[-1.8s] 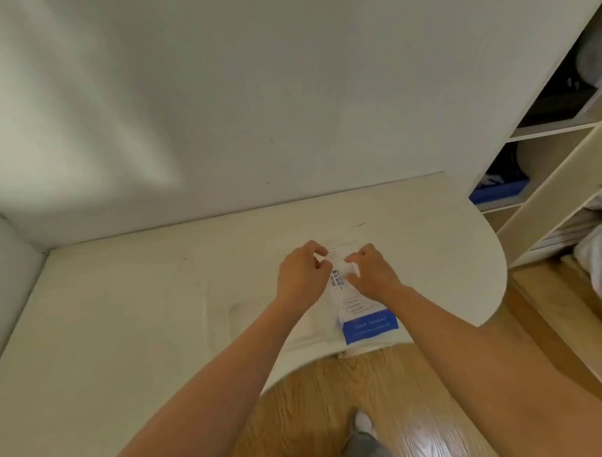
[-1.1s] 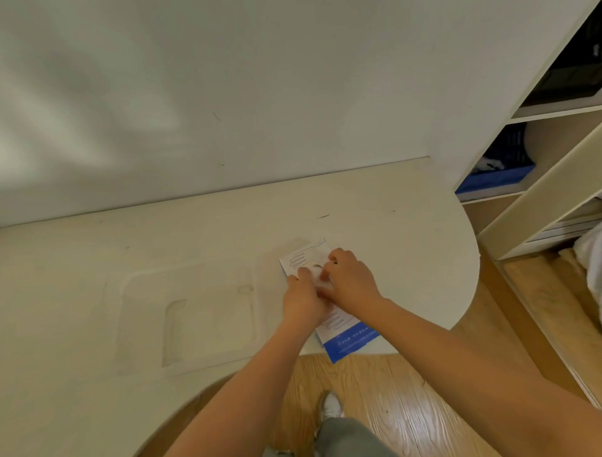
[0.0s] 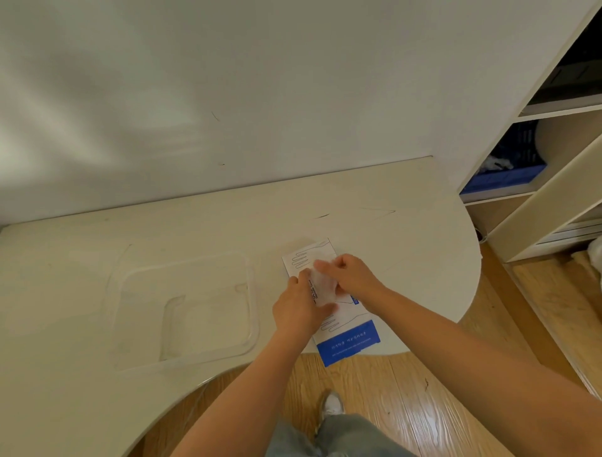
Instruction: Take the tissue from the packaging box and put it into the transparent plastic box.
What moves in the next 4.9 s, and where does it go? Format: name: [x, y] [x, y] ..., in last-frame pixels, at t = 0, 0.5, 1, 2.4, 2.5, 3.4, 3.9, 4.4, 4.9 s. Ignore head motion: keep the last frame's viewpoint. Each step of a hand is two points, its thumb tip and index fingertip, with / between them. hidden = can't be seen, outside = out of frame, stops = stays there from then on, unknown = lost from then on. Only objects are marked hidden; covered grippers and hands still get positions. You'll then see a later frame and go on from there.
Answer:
thin translucent plastic sheet: [324, 278] [313, 234] [226, 265] [202, 311] [206, 310] [201, 317] stops
thin translucent plastic sheet: hidden hidden hidden hidden hidden hidden hidden [319, 284] [315, 253]
left hand: [336, 300]/[307, 266] [309, 266]/[317, 270] [205, 256]/[213, 248] [168, 312]/[166, 290] [175, 302]/[178, 292] [205, 272]/[201, 273] [322, 295]/[308, 266] [326, 309]/[307, 259] [322, 312]/[302, 273]
right hand: [317, 264]/[326, 272] [329, 215]/[330, 206] [225, 232]/[231, 243] [206, 343]/[195, 297] [206, 344]/[199, 298] [218, 240]/[220, 242] [330, 277]/[333, 280] [321, 276]/[324, 281] [333, 215]/[330, 221]

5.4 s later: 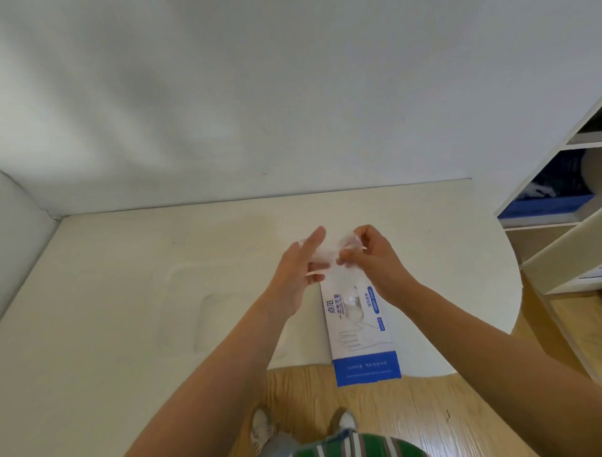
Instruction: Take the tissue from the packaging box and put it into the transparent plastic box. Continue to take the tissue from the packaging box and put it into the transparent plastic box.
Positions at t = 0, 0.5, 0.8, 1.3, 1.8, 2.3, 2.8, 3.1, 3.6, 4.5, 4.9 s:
thin translucent plastic sheet: [331, 256] [257, 271] [225, 290] [217, 291] [211, 285] [233, 307] [244, 315] [240, 317] stops
left hand: [327, 233]/[329, 247] [252, 279]/[256, 251] [228, 296]/[223, 270] [207, 265]/[211, 266] [178, 247]/[208, 270] [202, 276]/[205, 277] [221, 295]/[222, 278] [232, 325]/[226, 307] [230, 321]/[220, 303] [352, 325]/[336, 280] [353, 326]/[341, 284]
right hand: [340, 256]/[351, 243] [266, 257]/[272, 266] [223, 274]/[233, 287] [227, 282]/[229, 269] [233, 264]/[234, 252] [220, 264]/[214, 253] [251, 343]/[239, 295] [237, 324]/[239, 300] [239, 314]/[248, 302] [356, 303]/[363, 312] [347, 296]/[362, 306]

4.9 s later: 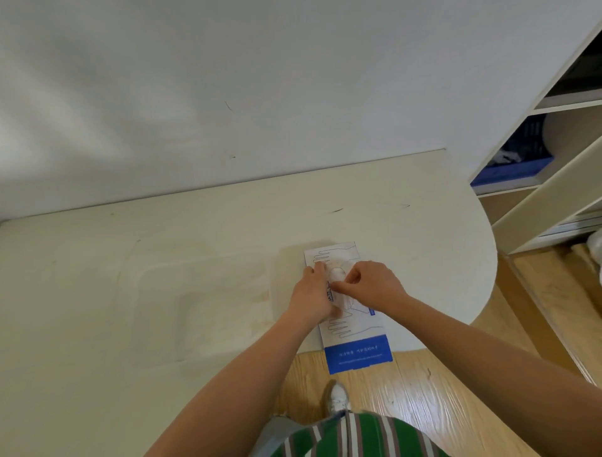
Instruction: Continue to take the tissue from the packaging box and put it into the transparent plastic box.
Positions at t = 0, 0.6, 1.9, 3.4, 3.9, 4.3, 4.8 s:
thin translucent plastic sheet: [338, 279] [340, 281] [356, 258] [207, 295] [187, 294] [217, 294] [219, 312]
left hand: [341, 310]/[325, 269] [342, 311]/[324, 267] [342, 308]/[321, 273] [168, 269]/[182, 275] [159, 262]/[162, 269] [182, 285]/[181, 290] [188, 305]/[182, 290]
right hand: [332, 282]/[348, 289] [337, 281]/[349, 290] [379, 213]/[376, 218] [235, 264]/[230, 265] [218, 283]/[219, 274] [222, 237]/[220, 214] [234, 329]/[231, 286]

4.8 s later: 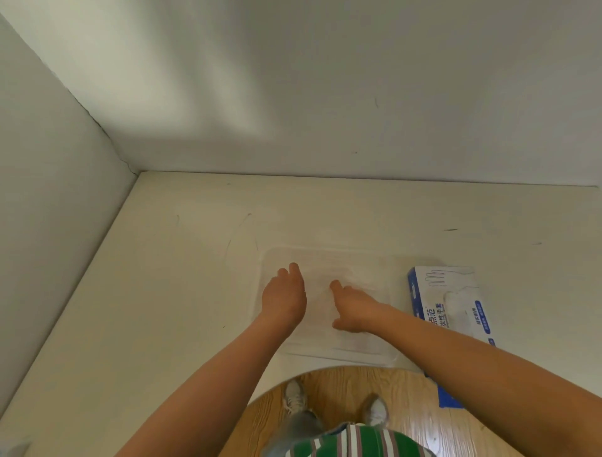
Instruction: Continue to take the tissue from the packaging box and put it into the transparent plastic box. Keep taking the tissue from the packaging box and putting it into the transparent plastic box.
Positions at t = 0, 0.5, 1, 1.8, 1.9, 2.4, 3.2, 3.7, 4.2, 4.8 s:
white and blue packaging box: [454, 320] [454, 320] [454, 320] [448, 331] [449, 331] [450, 333] [456, 327] stops
thin translucent plastic sheet: hidden hidden hidden [473, 314] [478, 319] [508, 284] [425, 290] [351, 307] [323, 302] [318, 306]
left hand: [296, 288]/[291, 272] [314, 320]/[303, 281] [312, 287]/[303, 280] [458, 348]/[439, 291] [460, 346]/[441, 293] [452, 335]/[442, 295] [388, 280]/[390, 279] [316, 265]/[314, 271] [290, 280]/[292, 275] [301, 327]/[305, 273]
right hand: [332, 324]/[332, 280] [323, 300]/[321, 295] [337, 269]/[334, 270] [464, 310]/[475, 317] [477, 301]/[480, 307] [516, 256]/[520, 253] [432, 253]/[443, 255] [348, 271]/[349, 259] [332, 319]/[322, 285] [329, 315]/[325, 274]

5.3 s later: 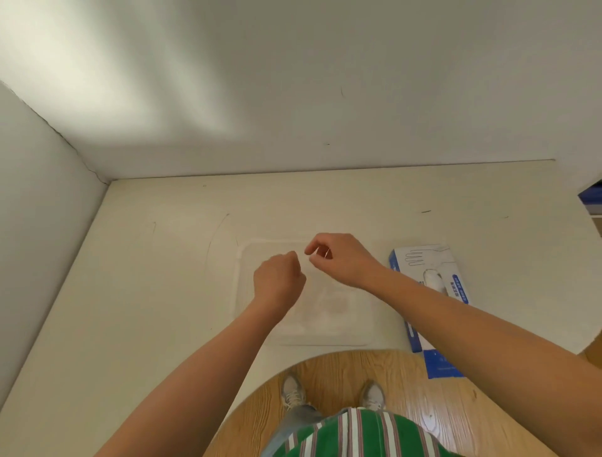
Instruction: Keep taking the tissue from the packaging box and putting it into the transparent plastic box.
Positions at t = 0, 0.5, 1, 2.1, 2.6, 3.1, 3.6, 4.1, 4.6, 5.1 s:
thin translucent plastic sheet: hidden [437, 284] [446, 292] [416, 266] [348, 262] [316, 292] [303, 295] stops
left hand: [295, 268]/[293, 264] [429, 290]/[422, 266] [437, 317]/[420, 263] [402, 233]/[403, 233] [333, 260]/[319, 233] [282, 257]/[282, 265] [266, 283]/[270, 262] [287, 326]/[285, 271] [289, 300]/[283, 275] [401, 255]/[398, 243]
right hand: [312, 256]/[307, 252] [436, 288]/[449, 295] [440, 279]/[444, 287] [426, 264]/[415, 247] [352, 216]/[366, 219] [302, 255]/[302, 234] [313, 322]/[294, 274] [304, 298]/[291, 270] [315, 308]/[304, 270] [422, 264]/[427, 261]

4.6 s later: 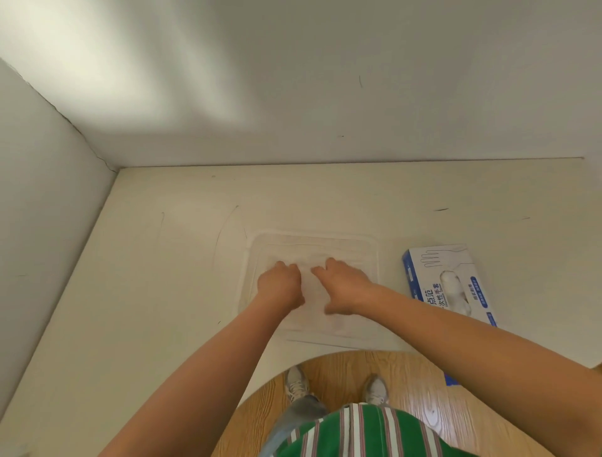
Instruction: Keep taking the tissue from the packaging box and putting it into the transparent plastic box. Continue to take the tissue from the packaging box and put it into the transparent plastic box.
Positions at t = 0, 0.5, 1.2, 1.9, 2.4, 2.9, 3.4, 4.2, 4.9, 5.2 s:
white and blue packaging box: [450, 300] [450, 300] [449, 312] [454, 312] stops
thin translucent plastic sheet: hidden hidden [487, 290] [506, 264] [449, 274] [356, 311] [305, 305] [300, 292] [309, 301] [309, 301]
left hand: [299, 298]/[292, 271] [418, 256]/[414, 243] [452, 316]/[434, 266] [434, 282]/[430, 264] [398, 242]/[395, 238] [323, 244]/[325, 251] [280, 269]/[283, 268] [284, 322]/[286, 264] [278, 274]/[280, 270] [390, 253]/[390, 247]
right hand: [325, 306]/[314, 267] [438, 265]/[444, 262] [453, 273]/[455, 278] [489, 236]/[482, 223] [418, 224]/[401, 231] [331, 262]/[338, 244] [312, 251]/[309, 245] [328, 318]/[323, 261] [315, 270]/[314, 260] [424, 255]/[419, 259]

